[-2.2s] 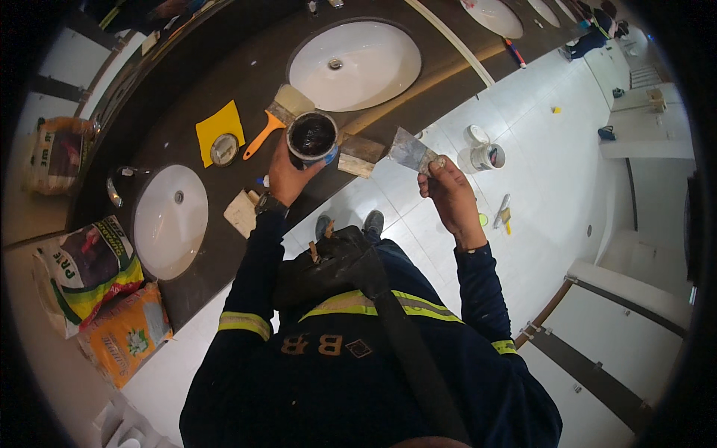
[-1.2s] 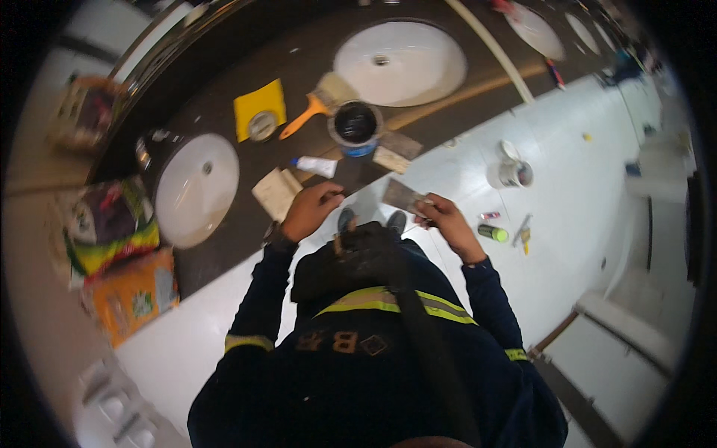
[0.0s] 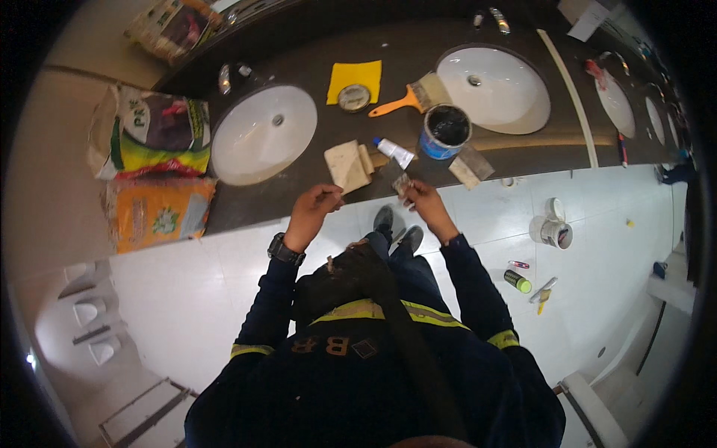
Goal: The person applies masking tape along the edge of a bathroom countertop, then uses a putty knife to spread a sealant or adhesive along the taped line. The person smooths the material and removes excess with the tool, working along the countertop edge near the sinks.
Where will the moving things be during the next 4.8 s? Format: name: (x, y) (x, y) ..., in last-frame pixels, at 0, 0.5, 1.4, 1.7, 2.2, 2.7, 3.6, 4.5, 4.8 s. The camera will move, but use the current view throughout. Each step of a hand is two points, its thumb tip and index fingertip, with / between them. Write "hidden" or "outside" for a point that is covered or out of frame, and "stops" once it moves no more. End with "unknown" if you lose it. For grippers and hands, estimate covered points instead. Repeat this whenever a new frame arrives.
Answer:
metal putty knife: (402, 187) (390, 178) stops
orange sack: (160, 213) (160, 213) (176, 209) (176, 212) (181, 212) (184, 216) (177, 188) stops
clear plastic bottle with dark cap: hidden hidden (142, 206) (142, 206) (143, 197) (104, 220) (92, 228) (270, 301) (419, 343)
left hand: (335, 196)/(338, 194) (163, 249)/(157, 243) (130, 268)/(128, 260) (123, 259)/(120, 253) (149, 221)/(149, 208) (103, 228)/(97, 220) (66, 247)/(71, 218) (274, 340)/(298, 275) (418, 379)/(470, 340)
right hand: (405, 190)/(399, 192) (414, 203)/(414, 189) (138, 223)/(128, 222) (135, 225)/(128, 223) (137, 229)/(130, 227) (135, 227)/(130, 223) (113, 242)/(100, 201) (279, 339)/(290, 303) (408, 373)/(444, 344)

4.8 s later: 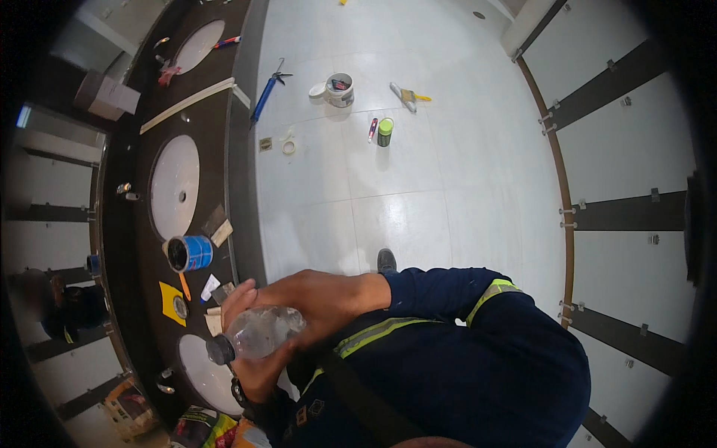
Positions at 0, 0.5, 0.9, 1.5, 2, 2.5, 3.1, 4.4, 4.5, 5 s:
clear plastic bottle with dark cap: (258, 334) (238, 168) (209, 78) (249, 64) (248, 80) stops
left hand: (297, 341)/(245, 292) (261, 173)/(238, 132) (226, 80)/(214, 62) (252, 66)/(252, 52) (252, 73)/(249, 72) (248, 74)/(246, 74) (249, 73)/(246, 73) (249, 70)/(246, 73) (249, 70)/(246, 73) (242, 81)/(250, 70)
right hand: (293, 348)/(255, 313) (263, 184)/(250, 145) (272, 116)/(272, 99) (343, 114)/(346, 111) (353, 102)/(355, 99) (339, 99)/(339, 99) (353, 91)/(353, 92) (347, 95)/(350, 93) (349, 95)/(352, 93) (340, 78)/(339, 82)

